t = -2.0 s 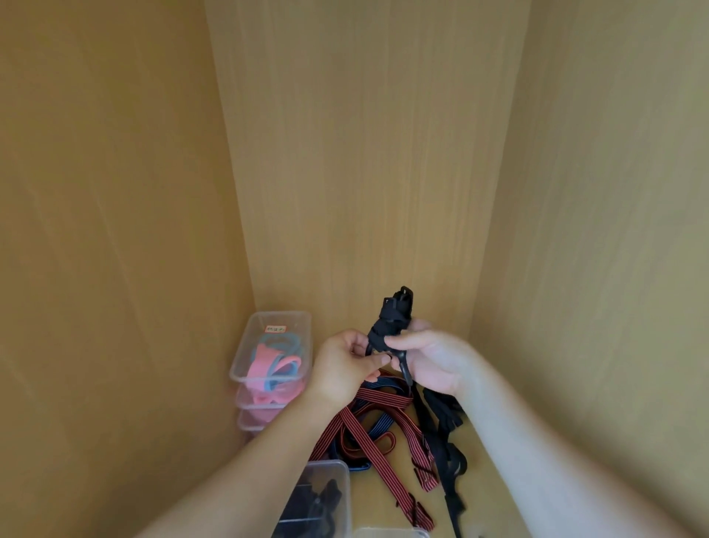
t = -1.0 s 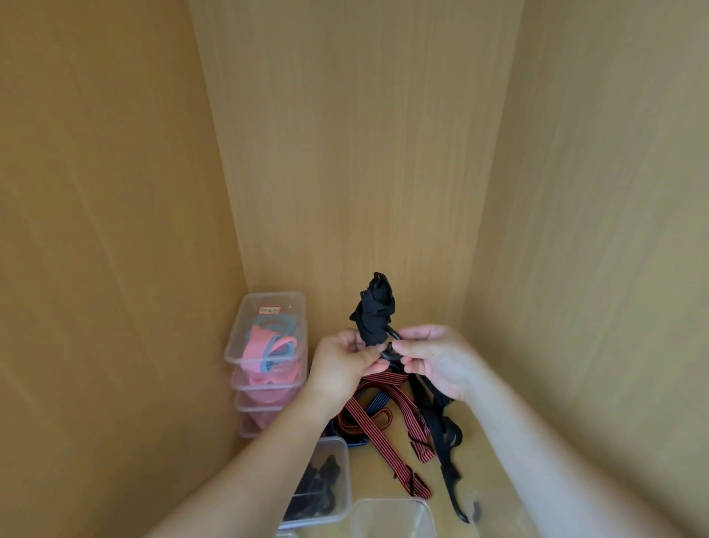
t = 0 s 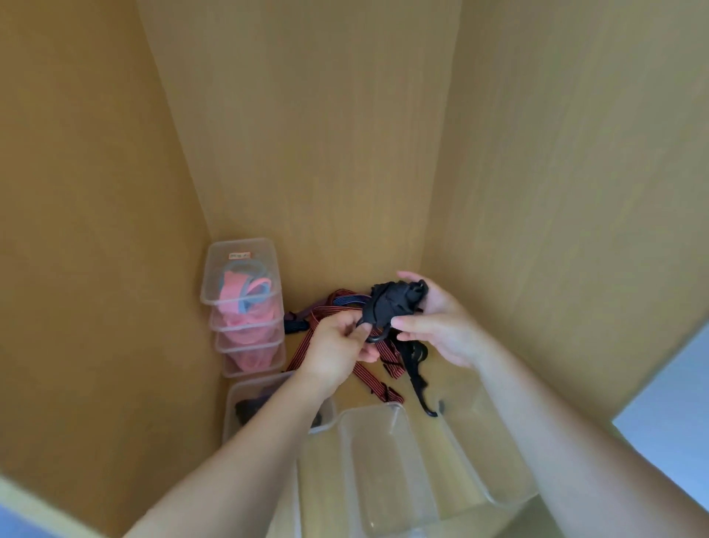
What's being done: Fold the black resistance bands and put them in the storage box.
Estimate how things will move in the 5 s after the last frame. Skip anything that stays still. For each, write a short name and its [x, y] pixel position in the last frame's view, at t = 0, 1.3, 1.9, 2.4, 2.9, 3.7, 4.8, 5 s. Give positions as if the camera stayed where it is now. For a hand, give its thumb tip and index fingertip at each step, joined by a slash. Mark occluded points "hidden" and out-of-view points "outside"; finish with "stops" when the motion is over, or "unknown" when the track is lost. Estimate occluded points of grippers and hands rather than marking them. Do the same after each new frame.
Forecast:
black resistance band with hooks: [391, 306] [394, 474] [383, 442] stops
black resistance band with hooks: [413, 361] [413, 361] [413, 361] [411, 333] [412, 316] [409, 281] [420, 273] [396, 271]
left hand: [364, 326]/[378, 322] [377, 483]/[372, 476] [356, 427]/[362, 431] [377, 379]/[377, 373] [373, 352]/[374, 349] [374, 292]/[369, 280] [312, 222]/[315, 230] [335, 211]/[337, 220]
right hand: [387, 321]/[392, 275] [388, 443]/[371, 425] [403, 400]/[394, 400] [426, 359]/[418, 340] [412, 337]/[403, 333] [402, 266]/[399, 256] [368, 232]/[370, 237] [351, 216]/[344, 207]

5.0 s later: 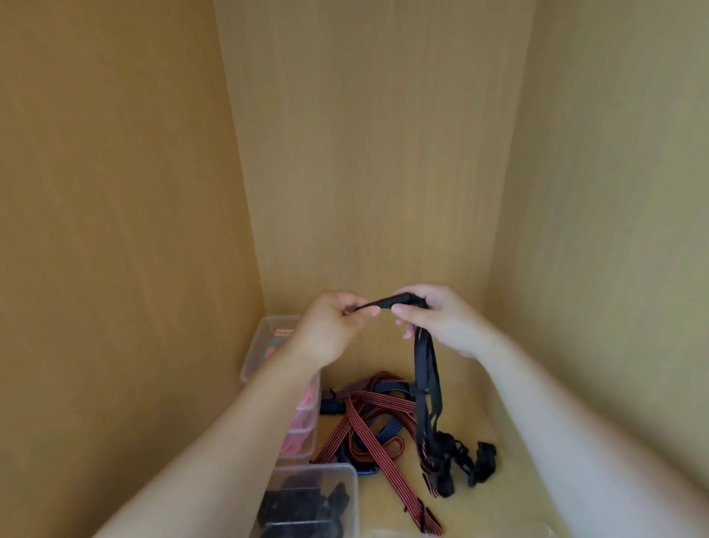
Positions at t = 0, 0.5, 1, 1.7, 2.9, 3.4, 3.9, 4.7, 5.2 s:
black resistance band with hooks: [429, 388] [431, 384] [425, 400] [437, 411] [435, 416] [445, 419] [444, 405] [447, 382] [446, 387]
left hand: [376, 306]/[377, 315] [377, 313]/[372, 302] [379, 344]/[391, 340] [390, 366]/[379, 367] [389, 363]/[381, 347] [395, 362]/[397, 362] [398, 376]/[382, 369] [416, 368]/[414, 351] [401, 351]/[394, 352]
right hand: [392, 311]/[386, 301] [397, 290]/[389, 284] [395, 298]/[393, 319] [384, 326]/[394, 350] [392, 342]/[395, 337] [395, 339]/[411, 351] [390, 350]/[403, 352] [410, 347]/[409, 332] [398, 330]/[406, 343]

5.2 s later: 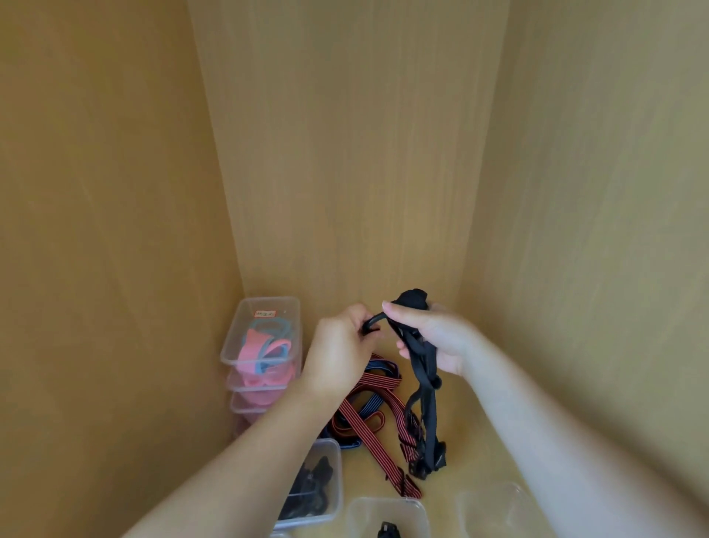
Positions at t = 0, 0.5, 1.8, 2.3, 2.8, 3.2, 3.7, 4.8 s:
black resistance band with hooks: [422, 361] [421, 347] [414, 335] [414, 325] [397, 316] [410, 315] [402, 319] [402, 330]
left hand: [379, 328]/[373, 329] [395, 334]/[403, 337] [383, 309]/[388, 319] [381, 322]/[368, 314] [372, 318]/[370, 320] [392, 328]/[385, 327] [362, 328]/[367, 329] [371, 328]/[364, 318]
right hand: [376, 307]/[385, 320] [384, 302]/[397, 308] [392, 281]/[381, 308] [386, 276]/[385, 315] [385, 288]/[383, 320] [389, 290]/[389, 316] [379, 282]/[381, 322] [376, 302]/[373, 323]

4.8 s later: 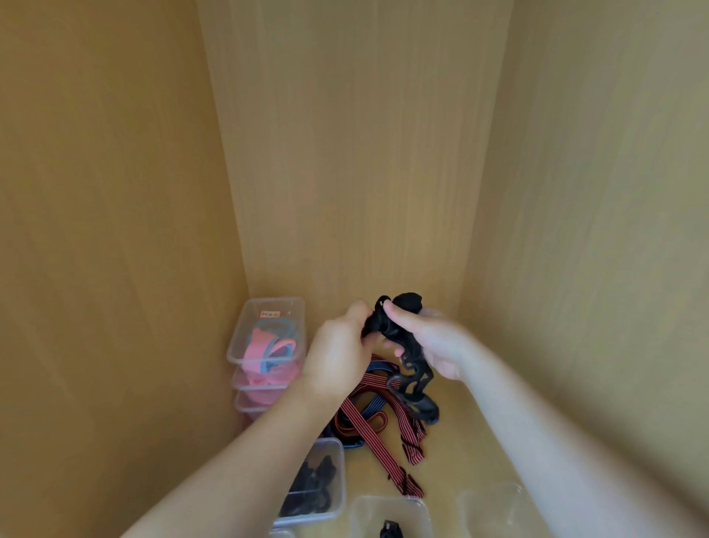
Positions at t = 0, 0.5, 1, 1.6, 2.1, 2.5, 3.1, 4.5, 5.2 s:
black resistance band with hooks: [404, 331] [409, 323] [390, 317] [407, 318] [404, 326] [394, 338] [396, 343] [413, 387] [396, 385]
left hand: [374, 328]/[368, 318] [378, 310]/[382, 318] [377, 317]/[362, 293] [381, 322]/[379, 314] [380, 335]/[372, 329] [361, 342]/[367, 325] [360, 343]/[368, 338] [390, 373]/[389, 374] [387, 385]/[392, 375]
right hand: [379, 303]/[377, 323] [389, 301]/[385, 313] [383, 318]/[385, 329] [395, 291]/[386, 313] [387, 298]/[382, 325] [391, 328]/[377, 322] [385, 365]/[372, 326] [398, 343]/[407, 370] [394, 369]/[376, 364]

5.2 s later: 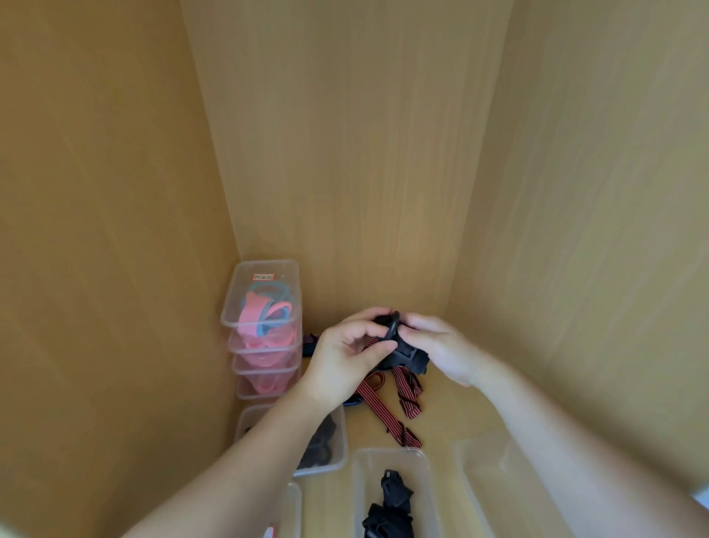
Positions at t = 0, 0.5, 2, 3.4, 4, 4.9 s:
black resistance band with hooks: [389, 512] [389, 512] [389, 512] [399, 486] [403, 495] [394, 496]
black resistance band with hooks: [399, 344] [397, 365] outside outside outside outside
clear plastic lid with red-edged label: [285, 515] [285, 515] [285, 515] [285, 515] [285, 515] outside
left hand: [390, 343]/[396, 334] [386, 359]/[376, 337] outside/[372, 483] outside/[396, 478] [397, 533]/[381, 472] outside
right hand: [397, 328]/[377, 324] [385, 369]/[380, 339] outside/[386, 501] [423, 472]/[407, 465] [425, 465]/[408, 452] outside

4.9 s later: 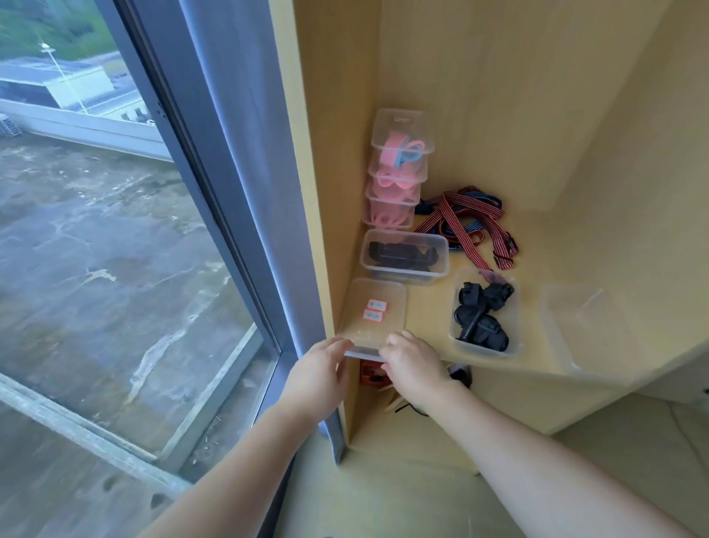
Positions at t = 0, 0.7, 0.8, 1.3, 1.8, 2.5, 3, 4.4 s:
clear plastic lid with red-edged label: [372, 317] [372, 312] [374, 309] [386, 291] [481, 301] [483, 307] stops
left hand: [340, 359]/[353, 339] [353, 336]/[355, 322] [359, 330]/[357, 316] [366, 329]/[367, 323] [456, 325]/[463, 321] [453, 291]/[451, 280] [457, 306]/[465, 281] [475, 295]/[474, 268]
right hand: [384, 358]/[383, 357] [393, 336]/[393, 338] [395, 331]/[397, 334] [410, 308]/[409, 297] [523, 304]/[518, 292] [521, 313]/[518, 297] [509, 321]/[511, 285] [494, 304]/[501, 279]

